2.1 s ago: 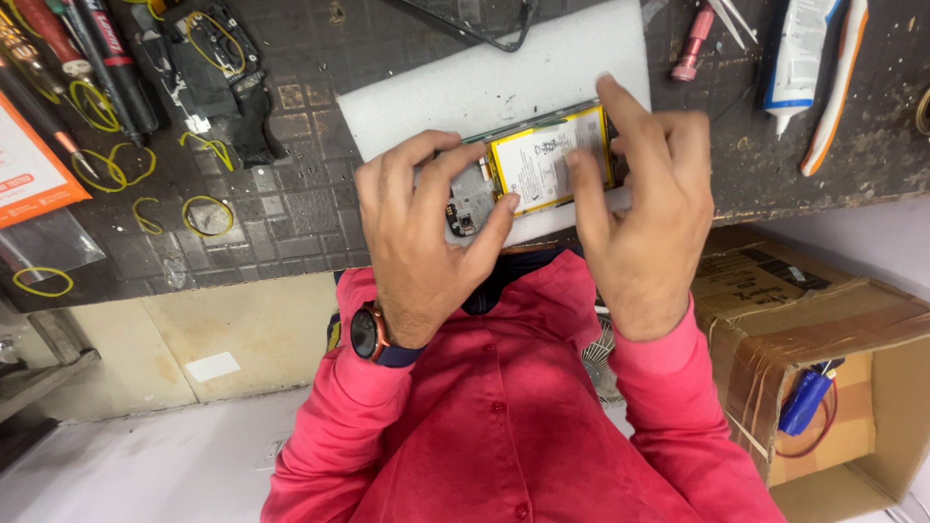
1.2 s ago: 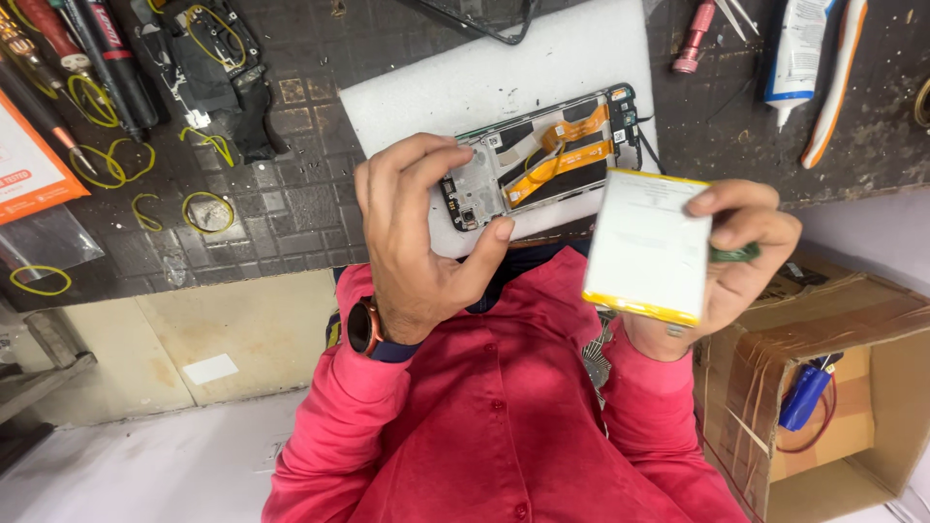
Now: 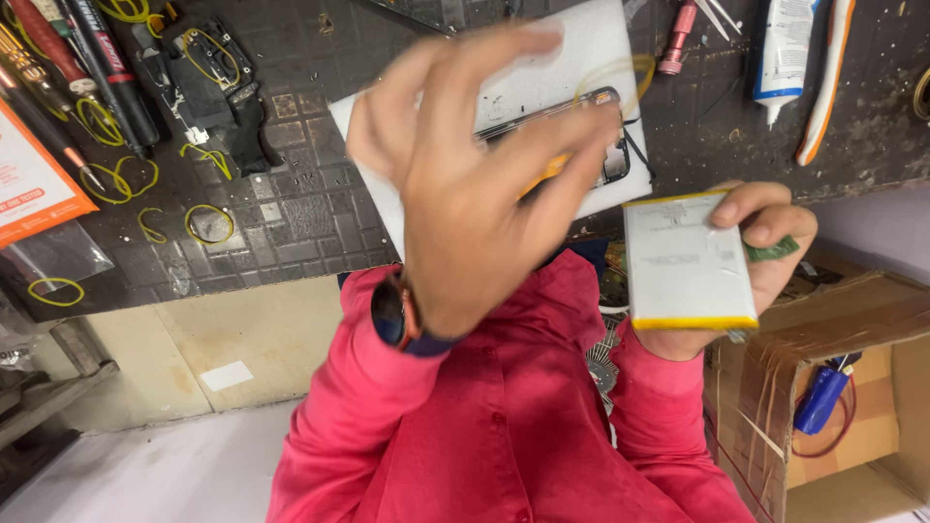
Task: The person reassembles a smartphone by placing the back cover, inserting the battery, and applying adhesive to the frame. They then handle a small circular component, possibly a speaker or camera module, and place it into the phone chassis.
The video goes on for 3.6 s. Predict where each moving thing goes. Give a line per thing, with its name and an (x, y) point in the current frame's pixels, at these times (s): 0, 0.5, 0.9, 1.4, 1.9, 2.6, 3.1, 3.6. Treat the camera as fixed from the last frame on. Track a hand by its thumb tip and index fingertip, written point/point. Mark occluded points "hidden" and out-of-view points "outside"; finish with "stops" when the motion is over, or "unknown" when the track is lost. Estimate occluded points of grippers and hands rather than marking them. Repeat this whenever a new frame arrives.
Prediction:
open smartphone chassis: (535, 137) (526, 162) (503, 166) (504, 172) (505, 171) (513, 164) stops
white battery with yellow edges: (689, 261) (624, 207) (543, 155) (534, 165) (522, 163) (528, 157) stops
left hand: (594, 145)/(586, 107) (508, 174)/(505, 154) (479, 194)/(469, 176) (480, 195)/(454, 160) (479, 196)/(457, 177) (501, 204)/(487, 190) (493, 205)/(476, 189) (478, 202)/(468, 205)
right hand: (714, 246)/(744, 237) (662, 172)/(664, 185) (576, 105)/(567, 107) (555, 114)/(551, 112) (543, 117)/(547, 101) (534, 171)/(531, 147) (526, 204)/(537, 143) (530, 206)/(535, 142)

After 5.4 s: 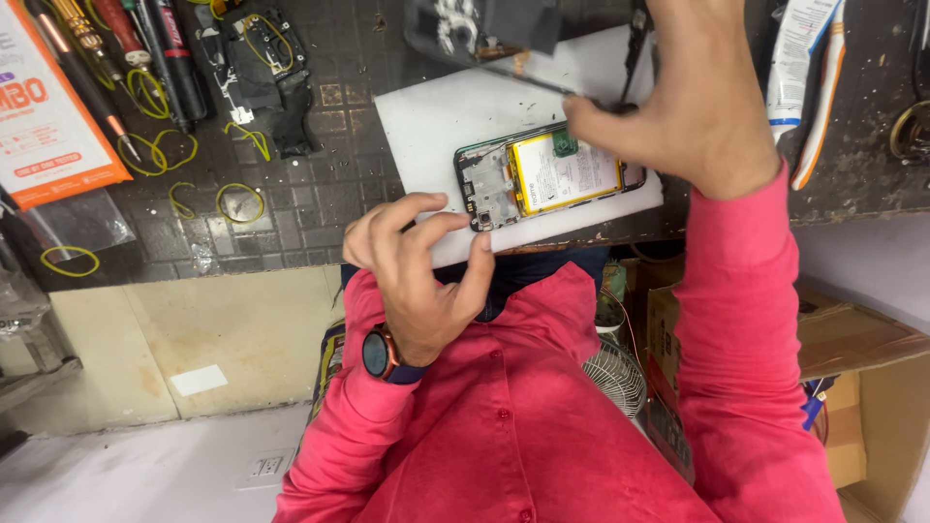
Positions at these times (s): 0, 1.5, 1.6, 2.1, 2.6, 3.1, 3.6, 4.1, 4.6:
black phone back frame: (538, 36) (551, 172) (555, 171) (555, 171) (548, 167) (542, 169) (547, 173) (549, 172) (538, 168)
left hand: (480, 234)/(458, 218) (494, 226)/(473, 164) (495, 228)/(475, 166) (499, 226)/(477, 160) (491, 222)/(481, 153) (496, 227)/(484, 148) (490, 236)/(476, 156) (493, 236)/(479, 154) (497, 229)/(481, 146)
right hand: (594, 114)/(629, 7) (618, 212)/(583, 113) (619, 213)/(585, 112) (561, 208)/(593, 91) (543, 180)/(556, 95) (548, 177)/(537, 113) (557, 194)/(544, 122) (533, 203)/(545, 121) (532, 208)/(538, 117)

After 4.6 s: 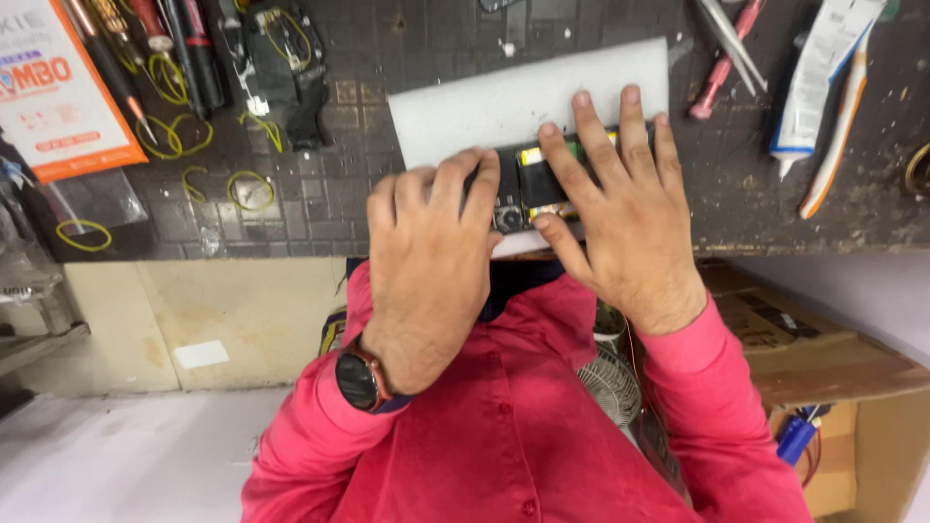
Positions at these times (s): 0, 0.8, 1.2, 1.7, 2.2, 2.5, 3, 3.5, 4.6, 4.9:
open smartphone chassis: (549, 180) (558, 181) (557, 180) (557, 190) (555, 193) (553, 195) (560, 196) (562, 193) (558, 175) (564, 184)
white battery with yellow edges: (552, 171) (564, 184) (562, 183) (582, 154) (589, 157) (588, 162) (597, 175) (602, 177) (593, 179) (595, 191)
black phone back frame: (543, 182) (552, 181) (554, 180) (550, 157) (554, 163) (552, 166) (559, 169) (564, 170) (558, 175) (561, 184)
left hand: (498, 239)/(488, 155) (498, 240)/(489, 155) (505, 236)/(501, 164) (502, 218)/(543, 174) (492, 213)/(544, 177) (499, 206)/(542, 178) (492, 203)/(539, 177) (491, 205)/(542, 180) (520, 240)/(527, 200) (522, 238)/(518, 135)
right hand: (535, 219)/(548, 128) (549, 233)/(565, 144) (551, 233)/(565, 148) (548, 213)/(554, 151) (562, 195)/(557, 169) (557, 196)/(559, 170) (640, 180)/(645, 190) (600, 190)/(604, 192) (586, 228)/(589, 216) (594, 235)/(629, 128)

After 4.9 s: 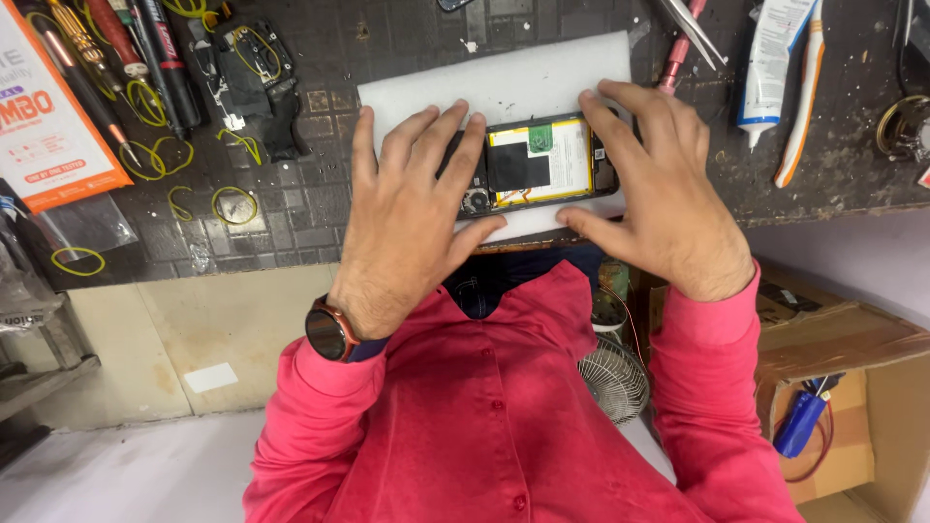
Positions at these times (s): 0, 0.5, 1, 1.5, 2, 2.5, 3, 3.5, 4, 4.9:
open smartphone chassis: (532, 164) (533, 167) (558, 189) (544, 183) (541, 185) (539, 181) (551, 177) (561, 176) (562, 179) (557, 239)
white battery with yellow edges: (543, 161) (545, 164) hidden hidden hidden hidden hidden hidden (570, 185) (555, 232)
black phone back frame: (529, 164) (533, 167) (558, 190) (544, 194) (541, 202) (539, 199) (552, 195) (561, 191) (562, 179) (557, 239)
left hand: (497, 223)/(479, 120) (493, 219)/(491, 117) (519, 194)/(515, 168) (529, 202)/(522, 180) (511, 220)/(502, 184) (495, 217)/(497, 188) (495, 217)/(497, 186) (495, 207)/(496, 184) (465, 138)/(439, 101) (511, 160)/(527, 146)
right hand: (569, 213)/(588, 101) (575, 205)/(589, 103) (581, 208)/(611, 171) (559, 189)/(577, 170) (557, 198)/(578, 178) (553, 197)/(578, 176) (616, 189)/(625, 167) (620, 174)/(655, 139) (708, 212)/(767, 153) (582, 268)/(689, 187)

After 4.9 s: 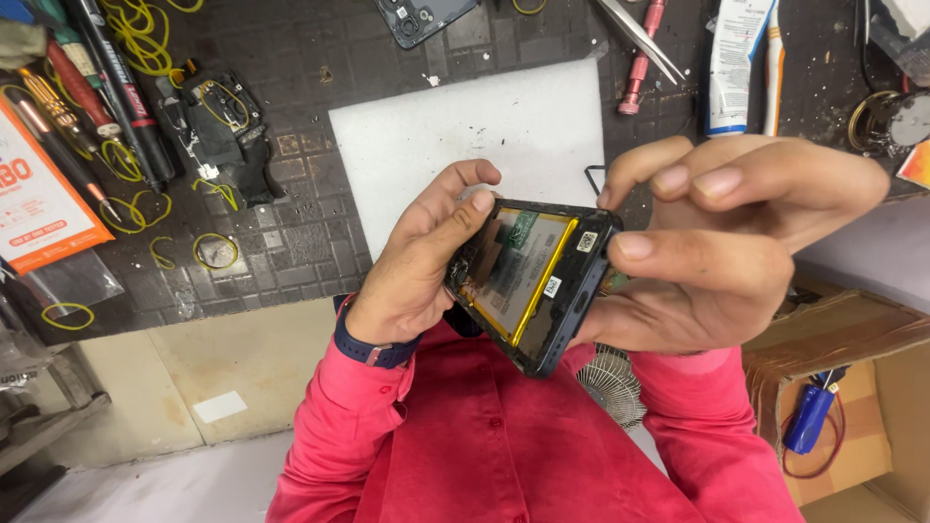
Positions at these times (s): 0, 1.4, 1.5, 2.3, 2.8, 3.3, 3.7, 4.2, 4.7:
open smartphone chassis: (523, 276) (539, 207) (537, 199) (507, 158) (507, 160) (500, 163) (500, 163) (496, 157) (494, 156)
white battery with yellow edges: (520, 270) (502, 196) (503, 190) (507, 158) (501, 161) (477, 160) stops
black phone back frame: (523, 276) (539, 207) (537, 199) (507, 158) (507, 160) (500, 163) (500, 163) (496, 157) (494, 156)
small camera module: hidden (417, 258) (417, 258) (417, 258) (421, 254) (456, 292) (436, 259) (402, 205) (401, 206)
left hand: (480, 196)/(498, 178) (499, 249)/(471, 196) (493, 239)/(463, 181) (444, 266)/(414, 229) (441, 265)/(427, 251) (472, 300)/(470, 280) (447, 262)/(445, 248) (419, 221)/(408, 202) (418, 220)/(407, 201)
right hand: (545, 307)/(633, 230) (550, 184)/(601, 164) (557, 179)/(602, 160) (572, 178)/(588, 195) (569, 201)/(576, 192) (478, 289)/(479, 280) (467, 248)/(466, 230) (445, 202)/(437, 183) (455, 208)/(431, 193)

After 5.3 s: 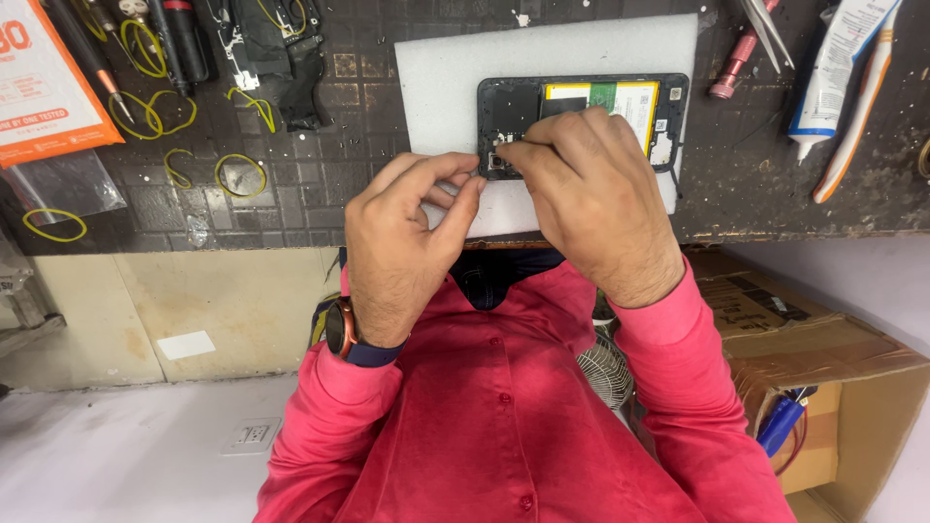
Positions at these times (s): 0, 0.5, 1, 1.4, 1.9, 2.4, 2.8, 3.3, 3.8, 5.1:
black phone back frame: (581, 126) (583, 130) (583, 132) (584, 132) (579, 132) (581, 132) (580, 134) (578, 131) (580, 125) (565, 110)
blue and white glue tube: (836, 67) (836, 67) (836, 67) (836, 67) (836, 67) (836, 67) (836, 67) (836, 67) (900, 115) (594, 117)
left hand: (475, 184)/(468, 158) (480, 192)/(470, 156) (480, 194)/(470, 159) (480, 195)/(470, 160) (478, 194)/(468, 161) (481, 194)/(468, 163) (480, 195)/(470, 162) (479, 193)/(485, 157) (480, 190)/(486, 166) (480, 183)/(483, 165)
right hand: (528, 168)/(508, 147) (524, 176)/(518, 156) (506, 176)/(506, 156) (515, 169)/(518, 155) (512, 180)/(500, 160) (507, 176)/(508, 159) (510, 183)/(494, 148) (667, 137)/(685, 102) (902, 155)/(913, 125) (550, 143)/(564, 130)

